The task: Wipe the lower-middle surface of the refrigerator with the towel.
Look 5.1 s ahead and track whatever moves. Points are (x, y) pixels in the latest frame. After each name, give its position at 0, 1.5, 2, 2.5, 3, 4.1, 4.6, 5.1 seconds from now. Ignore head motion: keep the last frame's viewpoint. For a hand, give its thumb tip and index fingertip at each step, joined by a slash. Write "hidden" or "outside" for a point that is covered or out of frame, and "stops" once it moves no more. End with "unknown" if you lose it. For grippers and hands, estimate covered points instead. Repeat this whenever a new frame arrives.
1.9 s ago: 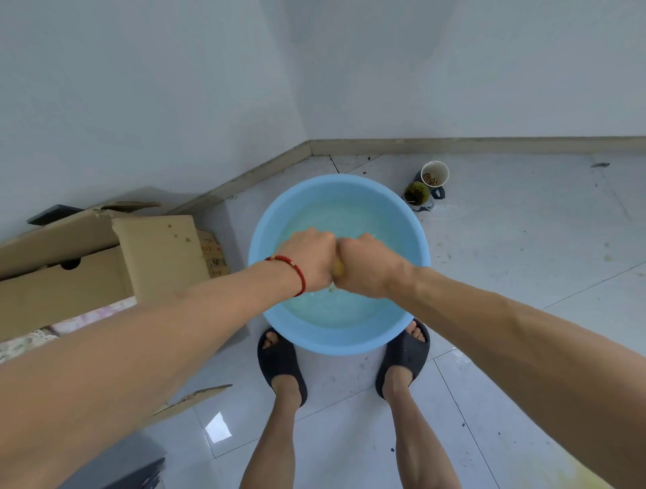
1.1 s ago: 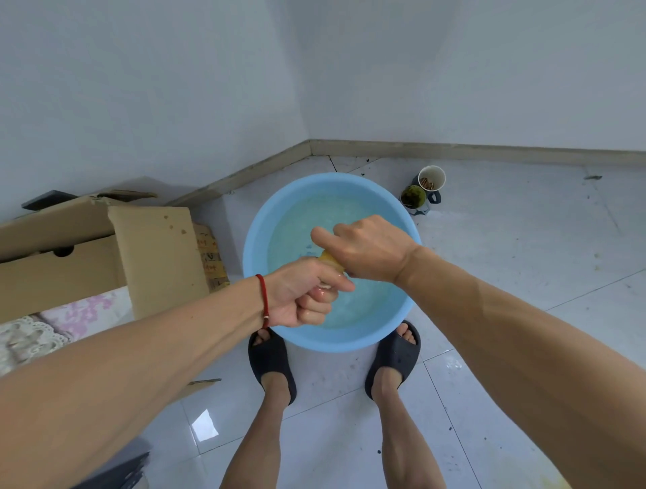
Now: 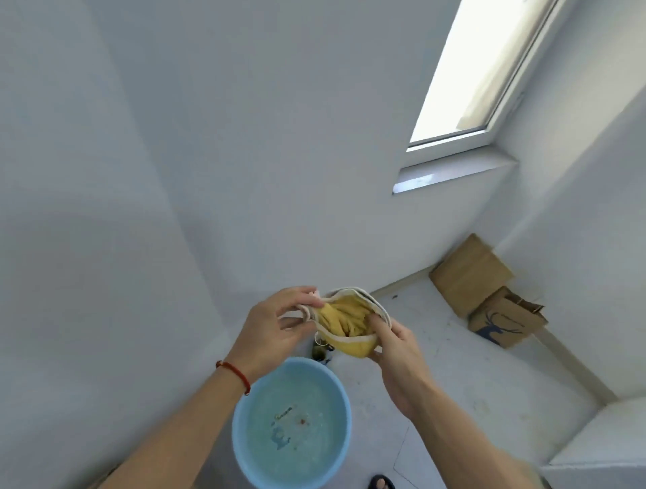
yellow towel with white trim: (346, 322) outside outside outside outside outside outside outside
left hand: (314, 327)/(324, 306) outside outside outside outside outside outside outside
right hand: (371, 317)/(351, 323) outside outside outside unknown

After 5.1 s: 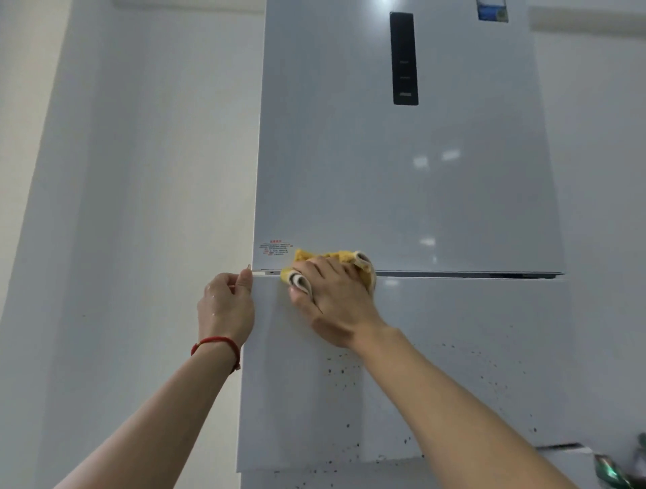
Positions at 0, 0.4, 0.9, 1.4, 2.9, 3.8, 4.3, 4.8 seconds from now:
yellow towel with white trim: (331, 263) (563, 293) (388, 286) (330, 302) (446, 333) (283, 359) (390, 386) (336, 407)
left hand: (241, 266)/(247, 285) (246, 270)/(250, 287) (252, 269)/(255, 287) (239, 301)/(249, 294) (267, 355)/(252, 323) (219, 394)/(227, 365) (207, 412)/(211, 387) (264, 404)/(250, 367)
right hand: (298, 285)/(300, 282) (526, 297)/(522, 278) (359, 300)/(361, 269) (304, 329)/(312, 284) (410, 323)/(448, 300) (249, 384)/(266, 337) (351, 411)/(370, 358) (322, 439)/(308, 399)

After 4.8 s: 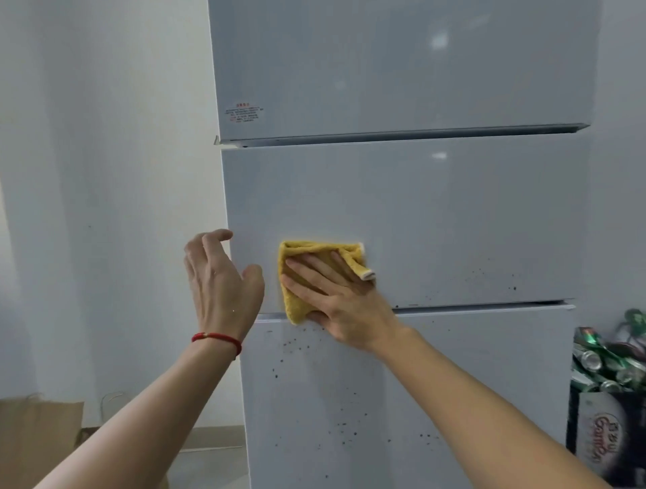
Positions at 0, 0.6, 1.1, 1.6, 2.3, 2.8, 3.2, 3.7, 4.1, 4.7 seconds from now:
yellow towel with white trim: (321, 275) (383, 266) (560, 277) (554, 263) (568, 192) (250, 217) (523, 234) (269, 280) (487, 266) (88, 462)
left hand: (246, 271)/(229, 238) (351, 270)/(355, 235) (367, 276)/(377, 239) (330, 271)/(334, 237) (264, 275)/(266, 237) (209, 244)/(208, 232) (234, 257)/(232, 234) (211, 312)/(225, 302) (230, 325)/(248, 312) outside/(41, 475)
right hand: (309, 303)/(292, 268) (360, 302)/(353, 253) (516, 269)/(556, 238) (507, 270)/(556, 235) (539, 164)/(592, 165) (240, 249)/(228, 204) (485, 231)/(533, 213) (273, 316)/(249, 274) (455, 285)/(481, 248) (87, 428)/(84, 451)

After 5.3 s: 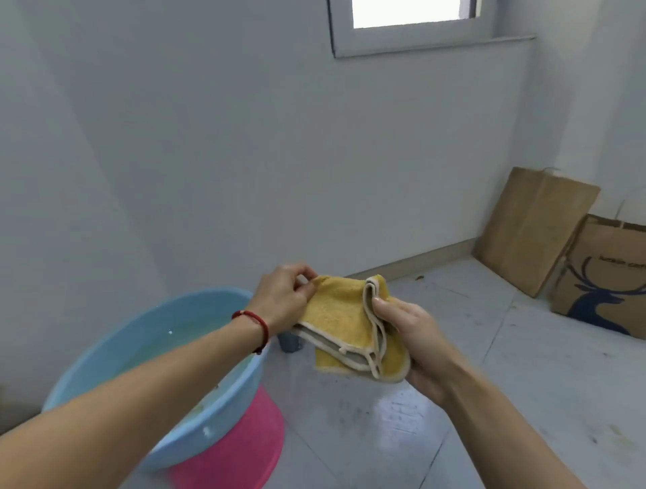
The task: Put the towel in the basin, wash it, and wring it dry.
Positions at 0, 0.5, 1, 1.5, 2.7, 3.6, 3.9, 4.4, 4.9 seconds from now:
yellow towel with white trim: (351, 327) (161, 375) (192, 383) (195, 361) (191, 378) (192, 377) (190, 407) (186, 382) (197, 380)
left hand: (312, 285)/(318, 288) (132, 356)/(135, 352) (167, 403)/(152, 397) (177, 387)/(181, 372) (185, 362)/(195, 367) (183, 366)/(182, 376) (166, 373)/(183, 383) (159, 376)/(170, 381) (176, 360)/(180, 369)
right hand: (376, 299)/(354, 304) (201, 343)/(190, 346) (215, 384)/(223, 359) (198, 346)/(215, 348) (174, 354)/(187, 365) (201, 346)/(209, 343) (173, 372)/(190, 371) (205, 347)/(216, 337) (177, 353)/(189, 364)

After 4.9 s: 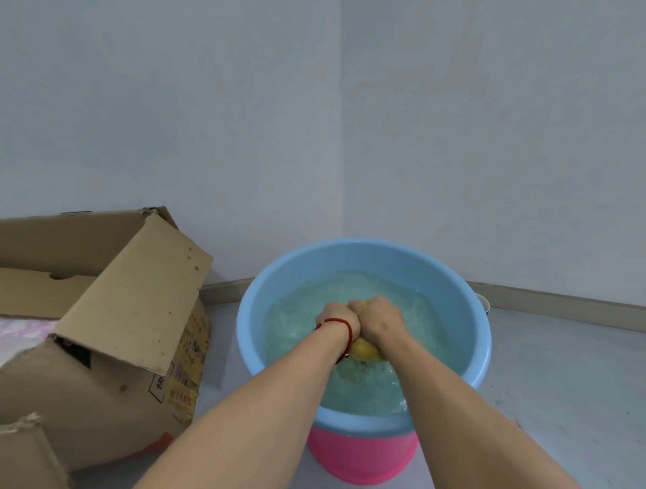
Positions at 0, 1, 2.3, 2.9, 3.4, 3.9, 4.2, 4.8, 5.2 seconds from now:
yellow towel with white trim: (363, 343) (364, 271) (366, 305) (355, 302) (358, 319) (375, 299) (356, 304) (362, 307) (390, 318)
left hand: (351, 311)/(349, 320) (337, 306)/(353, 290) (358, 342)/(358, 328) (337, 265)/(341, 267) (351, 357)/(345, 339) (358, 278)/(352, 265) (333, 285)/(339, 289) (356, 337)/(357, 331) (373, 276)/(385, 281)
right hand: (353, 303)/(359, 320) (379, 272)/(371, 249) (384, 313)/(377, 301) (331, 320)/(320, 310) (372, 313)/(370, 301) (378, 255)/(327, 305) (358, 334)/(362, 331) (372, 320)/(377, 292) (388, 270)/(328, 314)

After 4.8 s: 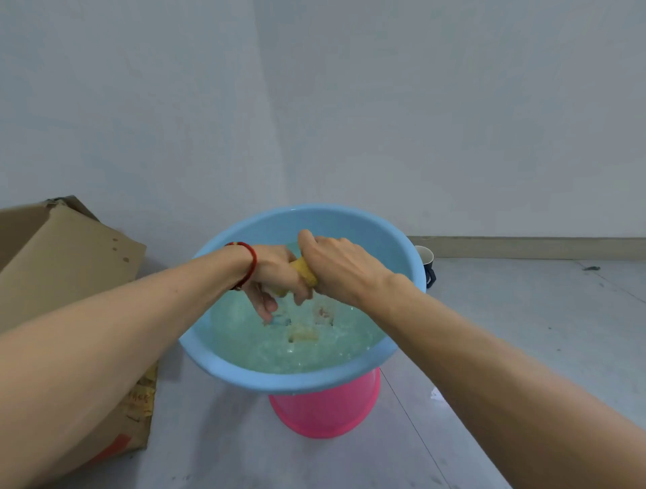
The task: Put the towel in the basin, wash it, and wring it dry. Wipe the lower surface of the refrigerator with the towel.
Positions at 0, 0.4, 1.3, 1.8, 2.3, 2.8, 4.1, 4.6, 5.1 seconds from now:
yellow towel with white trim: (303, 271) (324, 275) (303, 276) (298, 281) (288, 269) (303, 273) outside outside hidden
left hand: (300, 301)/(302, 296) (305, 237)/(317, 240) (306, 295)/(297, 299) (271, 254)/(292, 240) (265, 262)/(266, 261) (296, 291)/(287, 292) outside outside unknown
right hand: (315, 283)/(315, 254) (312, 226)/(262, 281) (319, 270)/(298, 244) (292, 285)/(286, 293) (285, 293)/(298, 289) (318, 271)/(302, 249) outside outside unknown

